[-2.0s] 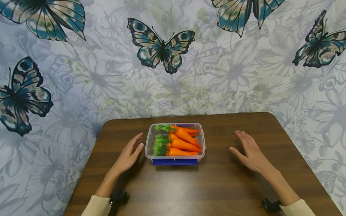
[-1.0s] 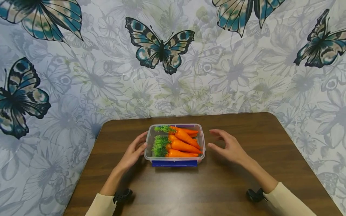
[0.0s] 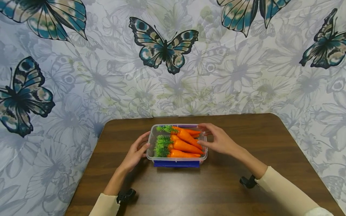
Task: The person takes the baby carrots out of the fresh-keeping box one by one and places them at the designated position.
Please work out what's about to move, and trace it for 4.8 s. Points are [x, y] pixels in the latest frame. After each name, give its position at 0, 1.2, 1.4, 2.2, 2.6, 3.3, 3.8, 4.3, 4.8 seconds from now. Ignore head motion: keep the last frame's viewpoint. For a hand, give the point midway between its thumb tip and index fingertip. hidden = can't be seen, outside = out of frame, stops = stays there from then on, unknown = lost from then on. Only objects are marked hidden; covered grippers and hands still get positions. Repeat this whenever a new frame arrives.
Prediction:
orange carrot with green top: [187, 137] [187, 137] [187, 137] [186, 137] [186, 136] [187, 134] [189, 130] [192, 127] [198, 126]
right hand: [193, 134] [180, 139] [180, 139] [179, 136] [179, 135] [179, 132] [182, 127] [186, 122] [192, 120]

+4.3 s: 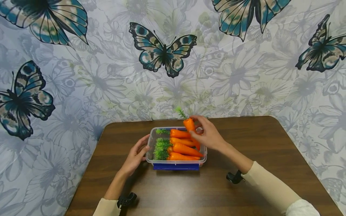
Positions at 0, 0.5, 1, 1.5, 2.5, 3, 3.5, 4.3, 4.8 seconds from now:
orange carrot with green top: [191, 130] [197, 128] [205, 128] [213, 129] [235, 132] [246, 135] [254, 134] [267, 133] [273, 131]
right hand: [185, 124] [191, 122] [199, 120] [207, 121] [230, 124] [241, 126] [249, 126] [262, 125] [269, 125]

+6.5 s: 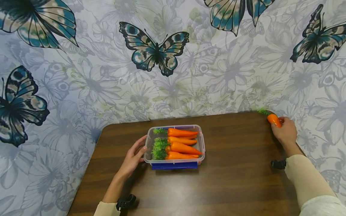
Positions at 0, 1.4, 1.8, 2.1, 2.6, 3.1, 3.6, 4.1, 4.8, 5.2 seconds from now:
right hand: [272, 121] [242, 113] [227, 117] [220, 120] [208, 126] [197, 133] [186, 140] [182, 144] [176, 146] [174, 146]

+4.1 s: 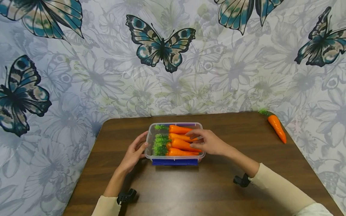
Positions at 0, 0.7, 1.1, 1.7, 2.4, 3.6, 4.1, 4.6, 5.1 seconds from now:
orange carrot with green top: [184, 145] [184, 145] [184, 145] [183, 144] [182, 141] [193, 132] [201, 130] [209, 132] [217, 132]
right hand: [184, 141] [177, 143] [176, 143] [175, 143] [175, 139] [186, 127] [195, 125] [205, 126] [212, 126]

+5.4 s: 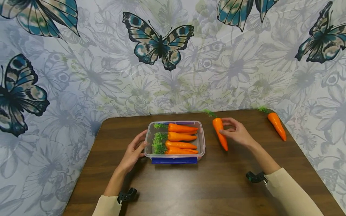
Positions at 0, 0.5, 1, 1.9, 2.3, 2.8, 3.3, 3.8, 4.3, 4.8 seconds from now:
orange carrot with green top: [220, 131] [228, 131] [235, 131] [245, 129] [247, 127] [254, 128] [260, 127] [264, 125] [268, 124] [268, 125]
right hand: [216, 125] [223, 126] [231, 125] [242, 124] [245, 123] [251, 123] [257, 122] [261, 122] [264, 122] [264, 122]

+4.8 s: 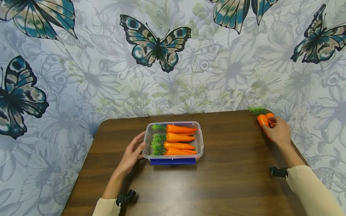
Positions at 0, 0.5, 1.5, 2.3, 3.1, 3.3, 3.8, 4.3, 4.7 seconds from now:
right hand: [261, 122] [252, 119] [225, 123] [209, 127] [195, 135] [193, 137] [185, 142] [177, 147] [174, 150]

